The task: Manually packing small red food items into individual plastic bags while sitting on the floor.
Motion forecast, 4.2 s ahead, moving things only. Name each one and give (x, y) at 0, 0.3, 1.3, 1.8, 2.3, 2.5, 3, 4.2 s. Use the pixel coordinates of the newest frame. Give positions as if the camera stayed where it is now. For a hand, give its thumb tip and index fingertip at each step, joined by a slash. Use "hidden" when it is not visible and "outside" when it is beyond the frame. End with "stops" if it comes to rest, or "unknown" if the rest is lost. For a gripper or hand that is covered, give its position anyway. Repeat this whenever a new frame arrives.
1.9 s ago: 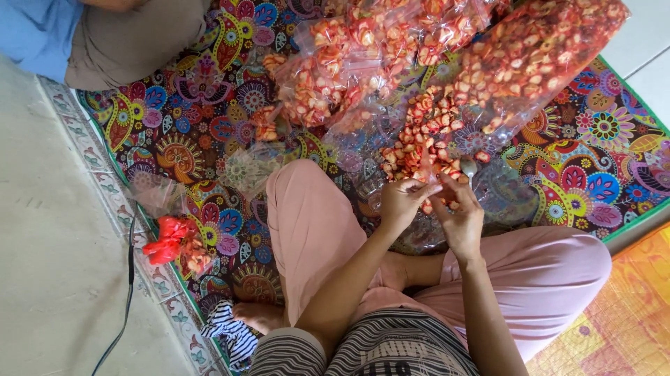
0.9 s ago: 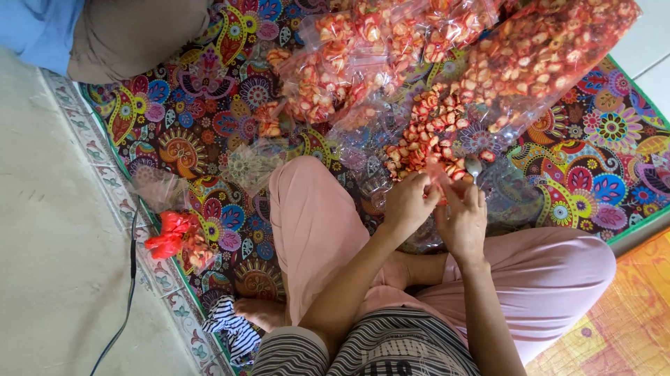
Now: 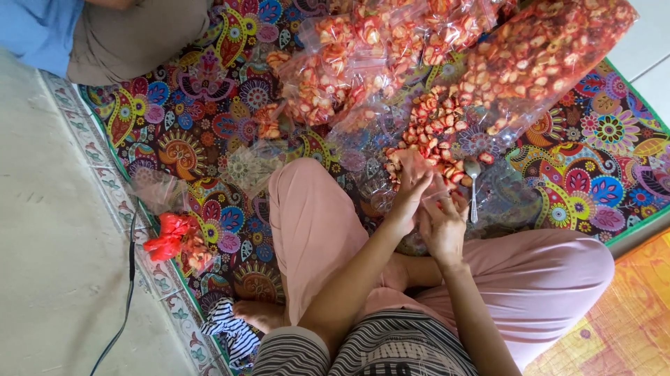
small clear zip bag: (421, 175) (403, 182) (383, 181) (386, 183) (384, 183) (386, 182) (405, 175) (390, 174)
metal spoon: (473, 188) (473, 188) (491, 175) (510, 172) (489, 197) (480, 196) (485, 193) (462, 200)
left hand: (435, 168)/(410, 151) (422, 172)/(394, 158) (391, 175)/(379, 164) (392, 174)/(380, 165) (391, 172)/(382, 164) (389, 167)/(382, 163) (389, 148)/(399, 160) (377, 152)/(382, 162)
right hand: (423, 205)/(419, 204) (410, 212)/(407, 208) (500, 196)/(504, 192) (531, 189)/(533, 182) (499, 199)/(499, 194) (492, 197)/(493, 191) (513, 187)/(514, 179) (488, 194)/(485, 187)

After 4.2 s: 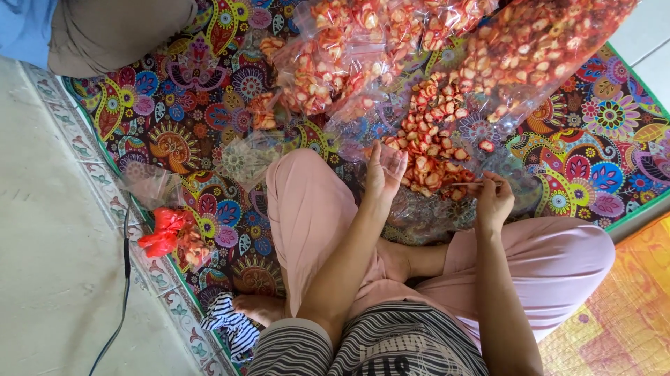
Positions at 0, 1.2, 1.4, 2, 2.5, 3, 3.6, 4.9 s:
small clear zip bag: (389, 162) (406, 163) (404, 161) (386, 163) (390, 164) (392, 164) (397, 165) (402, 165)
metal spoon: (464, 185) (438, 163) (432, 165) (450, 186) (453, 185) (459, 184) (466, 177) (428, 199)
left hand: (376, 140)/(381, 150) (386, 140)/(398, 147) (381, 138)/(396, 149) (367, 141)/(378, 155) (375, 144)/(383, 157) (376, 144)/(386, 157) (379, 147)/(389, 157) (412, 155)/(411, 152)
right hand: (488, 181)/(486, 174) (463, 163)/(455, 154) (453, 169)/(442, 163) (472, 185)/(466, 179) (483, 185)/(480, 178) (492, 184)/(490, 178) (497, 181)/(497, 175) (416, 210)/(412, 199)

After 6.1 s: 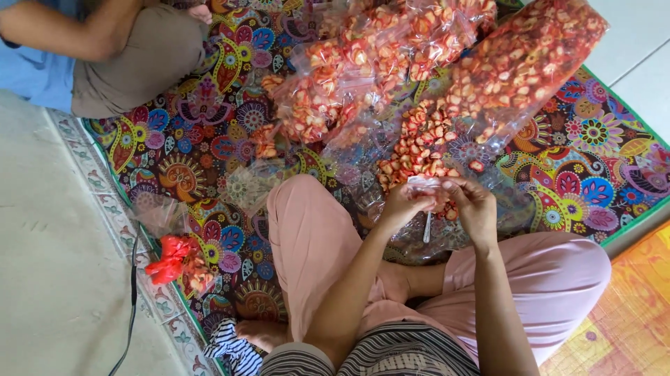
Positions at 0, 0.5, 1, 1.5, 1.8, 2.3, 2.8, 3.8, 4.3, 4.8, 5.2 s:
left hand: (436, 200)/(429, 190) (436, 193)/(436, 198) (411, 167)/(420, 169) (424, 178)/(427, 178) (424, 177)/(427, 185) (420, 177)/(424, 174) (422, 178)/(427, 176) (429, 182)/(428, 178) (427, 182)/(427, 178) (422, 178)/(426, 176) (422, 182)/(422, 184)
right hand: (438, 181)/(437, 180) (463, 181)/(461, 175) (443, 193)/(442, 194) (450, 182)/(450, 182) (451, 179)/(451, 183) (452, 180)/(451, 185) (452, 180)/(450, 186) (433, 179)/(431, 188) (432, 178)/(429, 187) (439, 185)/(439, 187) (430, 188)/(433, 189)

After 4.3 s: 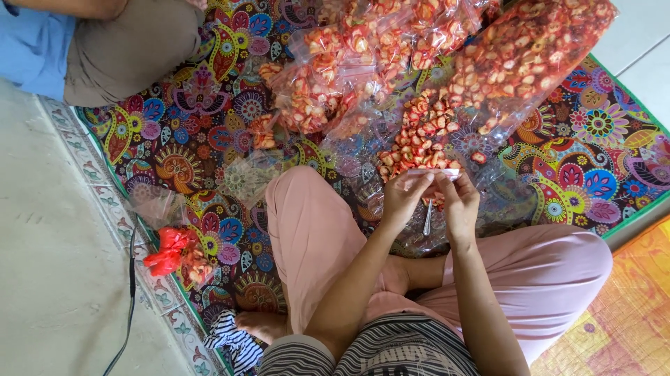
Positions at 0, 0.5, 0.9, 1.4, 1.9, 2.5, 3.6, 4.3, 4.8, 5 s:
small clear zip bag: (432, 182) (436, 185) (431, 187) (433, 191) (428, 191) (426, 188) (259, 114) (260, 130) stops
left hand: (432, 175)/(431, 171) (426, 171)/(430, 169) (426, 175)/(426, 177) (434, 184)/(430, 180) (422, 174)/(429, 178) (431, 176)/(427, 180) (249, 108)/(254, 105) (268, 150)/(243, 134) (258, 172)/(248, 160) (272, 164)/(242, 160)
right hand: (437, 171)/(433, 180) (444, 178)/(444, 180) (435, 182)/(438, 182) (434, 185)/(435, 184) (437, 186)/(433, 185) (431, 184)/(426, 189) (493, 194)/(487, 195) (489, 194)/(483, 194) (486, 196)/(481, 197) (484, 196)/(480, 198)

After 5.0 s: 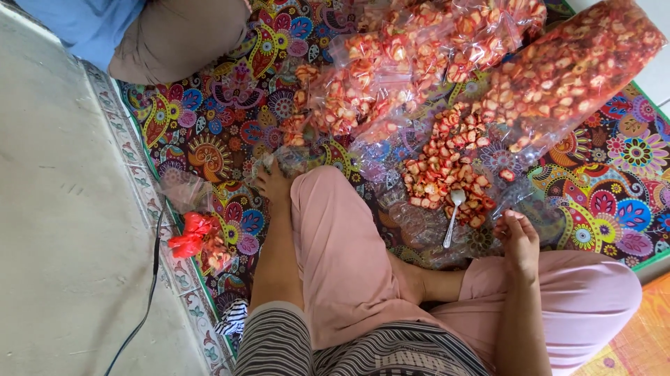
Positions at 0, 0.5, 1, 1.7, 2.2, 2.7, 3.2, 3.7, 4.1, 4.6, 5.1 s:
small clear zip bag: hidden hidden hidden hidden hidden hidden (272, 159) (367, 155) (436, 201) (444, 185) (450, 187)
bunch of empty clear plastic bags: (278, 166) (282, 169) (292, 144) (321, 146) (319, 147) (318, 146) (291, 160) stops
left hand: (300, 161)/(272, 154) (268, 180)/(260, 172) (281, 155)/(278, 151) (341, 166)/(323, 152) (295, 153)/(294, 149) (344, 161)/(319, 143) (294, 169)/(287, 173) (369, 154)/(373, 148) (436, 196)/(440, 172) (456, 194)/(447, 199) (448, 197)/(441, 201)
right hand: (511, 212)/(507, 213) (509, 212)/(504, 212) (510, 213)/(505, 213) (510, 212)/(504, 212) (509, 211)/(504, 211) (507, 211)/(502, 212) (505, 212)/(501, 214) (489, 208)/(485, 204) (452, 197)/(454, 186) (455, 202)/(458, 202) (441, 201)/(446, 194)

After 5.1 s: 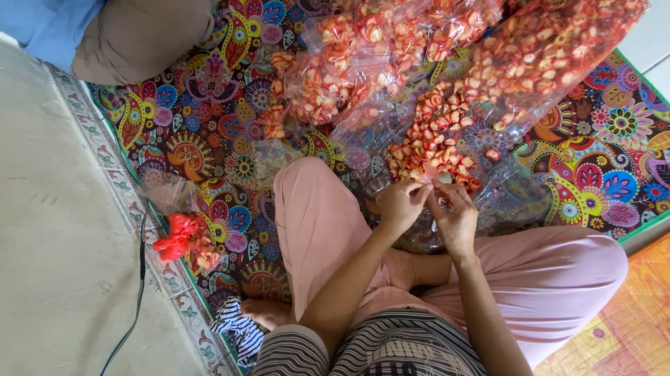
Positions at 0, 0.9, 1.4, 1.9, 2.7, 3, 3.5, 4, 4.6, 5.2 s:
metal spoon: (437, 207) (437, 207) (437, 207) (437, 207) (467, 177) (469, 167) (496, 177) (472, 169) (454, 161) (488, 147)
small clear zip bag: (433, 178) (424, 176) (424, 172) (406, 176) (396, 173) (396, 171) (397, 172) (402, 169) (416, 163) (407, 157)
left hand: (432, 187)/(426, 192) (423, 168)/(424, 169) (427, 165)/(435, 166) (415, 166)/(404, 155) (383, 156)/(394, 160) (385, 158)/(396, 162) (384, 156)/(394, 160) (387, 149)/(403, 156) (395, 139)/(414, 146) (387, 139)/(403, 144)
right hand: (425, 193)/(430, 185) (442, 193)/(436, 190) (429, 198)/(424, 197) (443, 195)/(435, 195) (478, 188)/(478, 183) (488, 169)/(491, 167) (516, 173)/(520, 170) (491, 167)/(497, 164) (484, 160)/(489, 151) (522, 160)/(518, 151)

